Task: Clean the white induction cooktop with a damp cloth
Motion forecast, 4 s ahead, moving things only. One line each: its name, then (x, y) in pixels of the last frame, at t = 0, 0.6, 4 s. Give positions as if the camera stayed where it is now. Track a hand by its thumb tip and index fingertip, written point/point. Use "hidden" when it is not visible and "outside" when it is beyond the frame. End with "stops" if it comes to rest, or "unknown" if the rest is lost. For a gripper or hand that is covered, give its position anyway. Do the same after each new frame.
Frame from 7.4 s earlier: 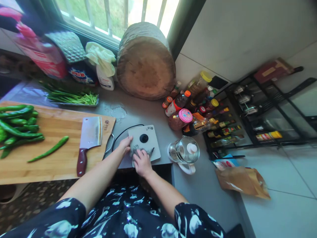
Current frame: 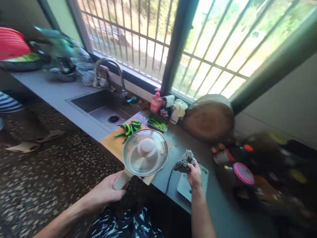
grey cleaning cloth: (184, 161) (138, 111) hidden
glass kettle with white handle: (145, 156) (69, 122) (96, 111)
glass lid with white knob: (146, 150) (75, 119) hidden
left hand: (124, 195)/(124, 188) (40, 144)/(40, 145) (86, 111)/(86, 114)
right hand: (188, 163)/(190, 155) (129, 106)/(130, 102) (122, 99)/(122, 100)

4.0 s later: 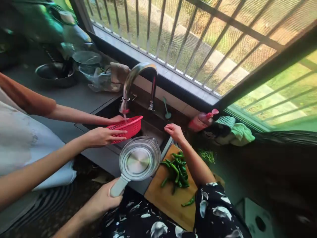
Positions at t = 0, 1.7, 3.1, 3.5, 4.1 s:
white induction cooktop: (259, 219) (259, 219) (267, 231) (265, 230) outside

